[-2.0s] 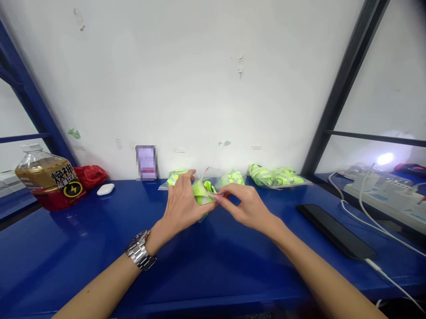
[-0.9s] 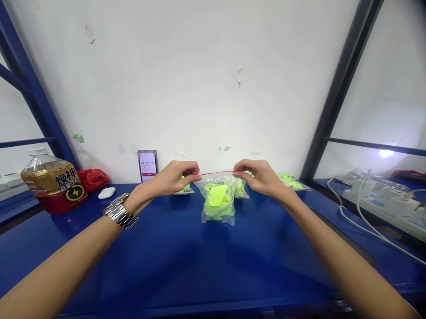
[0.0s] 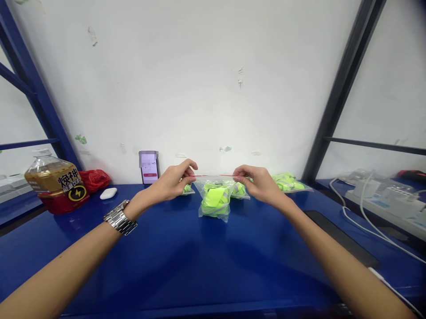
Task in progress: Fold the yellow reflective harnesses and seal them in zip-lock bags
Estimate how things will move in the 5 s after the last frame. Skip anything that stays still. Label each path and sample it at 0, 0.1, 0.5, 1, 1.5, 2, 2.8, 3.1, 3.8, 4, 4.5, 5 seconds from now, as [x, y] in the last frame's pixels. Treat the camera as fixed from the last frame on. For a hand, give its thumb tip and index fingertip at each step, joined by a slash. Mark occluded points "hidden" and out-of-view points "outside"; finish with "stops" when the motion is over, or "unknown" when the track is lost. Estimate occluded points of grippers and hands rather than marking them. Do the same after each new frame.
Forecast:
left hand: [195, 178]/[197, 172] [195, 177]/[198, 169] [195, 178]/[198, 167] [194, 179]/[197, 167] [195, 181]/[199, 168] [201, 182]/[199, 184] [201, 183]/[198, 185] [201, 183]/[198, 184] [196, 183]/[196, 185] [202, 184]/[202, 183] [203, 185]/[201, 186] [205, 186]/[203, 187]
right hand: [235, 177]/[235, 179] [236, 177]/[236, 180] [236, 177]/[237, 181] [236, 178]/[237, 182] [237, 179]/[235, 182] [229, 181]/[230, 183] [229, 182]/[229, 183] [229, 182]/[229, 183] [232, 183]/[230, 186] [226, 184]/[225, 184] [222, 184]/[221, 185] [224, 185]/[223, 187]

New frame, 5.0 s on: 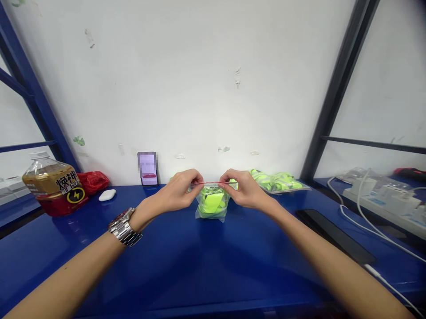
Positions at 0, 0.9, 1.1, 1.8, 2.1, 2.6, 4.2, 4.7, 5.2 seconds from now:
zip-lock bag packed with a yellow harness: [212, 201] [212, 204] [211, 203] [211, 203] [212, 200] [211, 201] [216, 187] [210, 185] [206, 185]
left hand: [204, 187]/[201, 187] [207, 189]/[204, 190] [207, 190]/[204, 192] [208, 188]/[205, 191] [199, 184]/[194, 188] [199, 183]/[193, 187] [192, 198]/[191, 211] [207, 206]/[203, 219] [200, 211]/[195, 220]
right hand: [222, 185]/[221, 187] [217, 189]/[216, 189] [216, 189]/[215, 189] [216, 188]/[214, 188] [230, 182]/[227, 183] [222, 189]/[221, 181] [231, 163]/[232, 172] unknown

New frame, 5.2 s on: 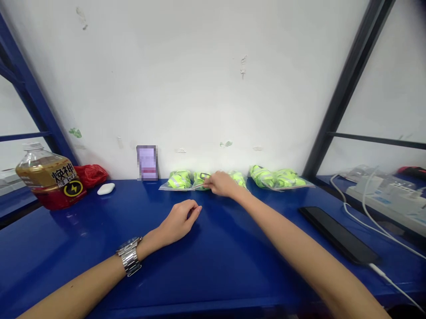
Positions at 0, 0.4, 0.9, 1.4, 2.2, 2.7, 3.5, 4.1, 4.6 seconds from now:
clear zip-lock bag: [238, 180] [230, 182] [235, 181] [227, 179] [220, 186] [222, 187] [222, 194] [226, 196] [227, 189]
yellow reflective harness with black buckle: [238, 179] [229, 181] [235, 180] [227, 178] [220, 187] [221, 188] [222, 194] [224, 197] [213, 194]
left hand: [201, 206]/[197, 215] [209, 188]/[210, 174] [209, 190]/[211, 178] [221, 192]/[219, 196] [215, 201]/[214, 209] [219, 204]/[216, 214] [203, 191]/[202, 188] [216, 197]/[216, 198] unknown

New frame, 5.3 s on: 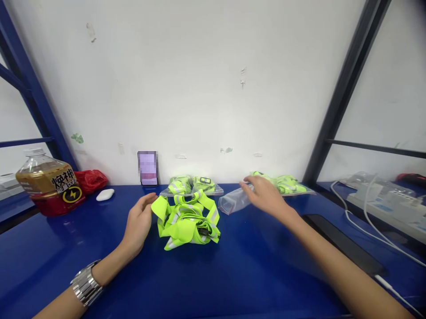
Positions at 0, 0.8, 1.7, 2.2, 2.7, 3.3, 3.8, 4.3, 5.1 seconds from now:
clear zip-lock bag: [235, 200] [232, 193] [247, 183] stops
yellow reflective harness with black buckle: [188, 220] [192, 219] [196, 209] [210, 210] [215, 200] [211, 189] [208, 178] [219, 191] [201, 199]
left hand: [157, 201]/[157, 193] [196, 251]/[207, 233] [167, 163]/[174, 164] [215, 186]/[220, 165] [223, 181]/[220, 158] [197, 154]/[188, 145] [200, 127]/[191, 116] [220, 207]/[228, 184] [206, 230]/[203, 208]
right hand: [241, 182]/[243, 182] [241, 198]/[226, 189] [238, 201]/[222, 179] [229, 189]/[221, 190] [226, 197]/[228, 168] [237, 177]/[228, 172] [231, 226]/[222, 214] unknown

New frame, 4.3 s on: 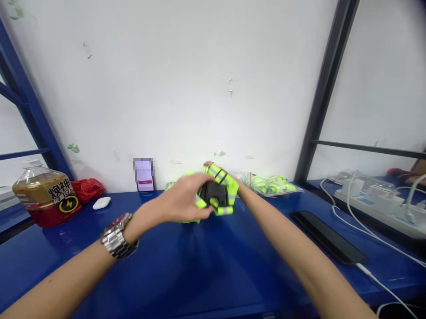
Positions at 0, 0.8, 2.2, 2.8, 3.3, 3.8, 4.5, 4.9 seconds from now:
yellow reflective harness with black buckle: [212, 193] [196, 203] [197, 202] [198, 196] [197, 200] stops
left hand: [210, 207]/[218, 186] [201, 231]/[198, 210] [199, 233]/[196, 207] [189, 214]/[181, 191] [197, 228]/[191, 196] [198, 229]/[191, 196] [202, 231]/[197, 196] [230, 252]/[226, 248]

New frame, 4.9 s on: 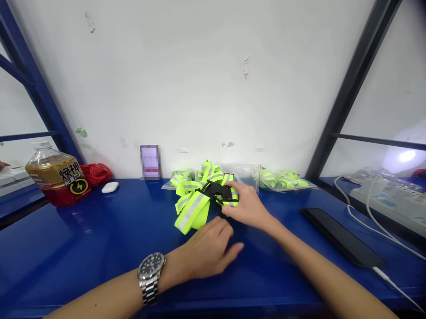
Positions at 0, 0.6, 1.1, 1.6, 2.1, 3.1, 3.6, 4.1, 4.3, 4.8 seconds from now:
yellow reflective harness with black buckle: [203, 193] [205, 184] [207, 183] [205, 189] [216, 199] [224, 196] [228, 198] [224, 201] stops
left hand: [237, 245]/[233, 240] [208, 170]/[206, 169] [206, 175]/[202, 169] [199, 200]/[193, 200] [188, 221]/[200, 211] [205, 213]/[215, 198] [226, 230]/[225, 218] unknown
right hand: [227, 204]/[222, 187] [225, 205]/[221, 187] [217, 186]/[213, 172] [228, 201]/[226, 200] [235, 223]/[228, 222] [235, 216]/[229, 218] [233, 202]/[229, 205] [208, 245]/[216, 220] [213, 259]/[214, 217] [211, 247]/[221, 228]

